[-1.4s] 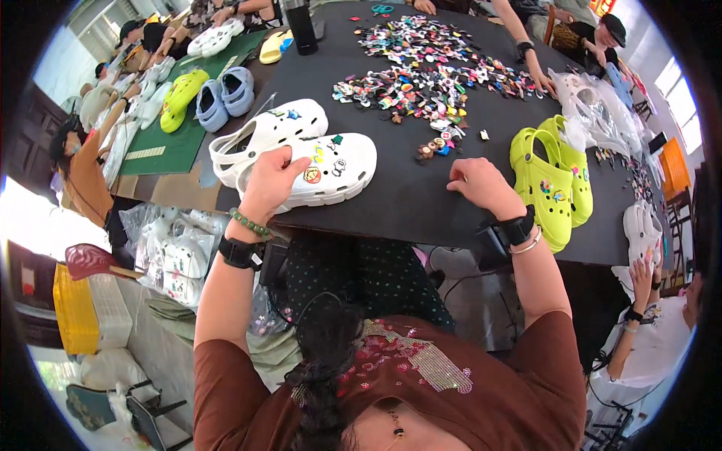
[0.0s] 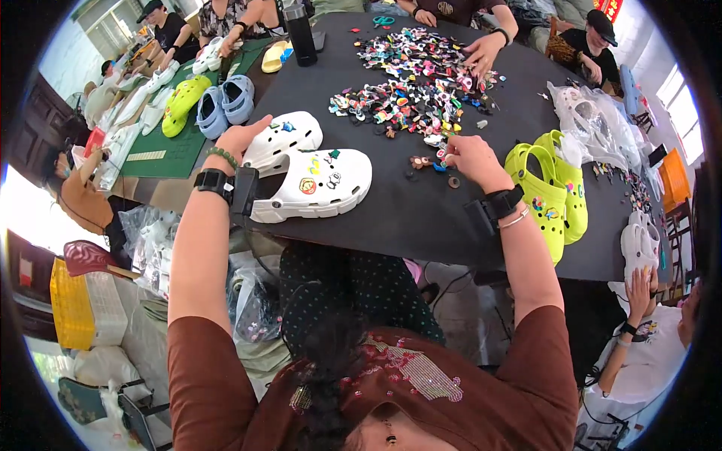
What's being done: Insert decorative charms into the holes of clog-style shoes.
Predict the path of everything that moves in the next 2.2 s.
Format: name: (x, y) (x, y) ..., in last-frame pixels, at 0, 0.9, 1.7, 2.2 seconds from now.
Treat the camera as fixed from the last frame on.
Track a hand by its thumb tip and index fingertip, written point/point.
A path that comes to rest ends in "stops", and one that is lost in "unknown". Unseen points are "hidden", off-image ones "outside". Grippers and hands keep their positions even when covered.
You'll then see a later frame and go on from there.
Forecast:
small decorative charm: hidden (434, 125) (311, 126) (306, 115)
left hand: (268, 117)/(269, 134) (274, 122)/(281, 123) (279, 126)/(285, 128) (291, 144)/(294, 130)
right hand: (449, 161)/(454, 153) (431, 125)/(438, 124) (310, 126)/(311, 120) (308, 117)/(309, 111)

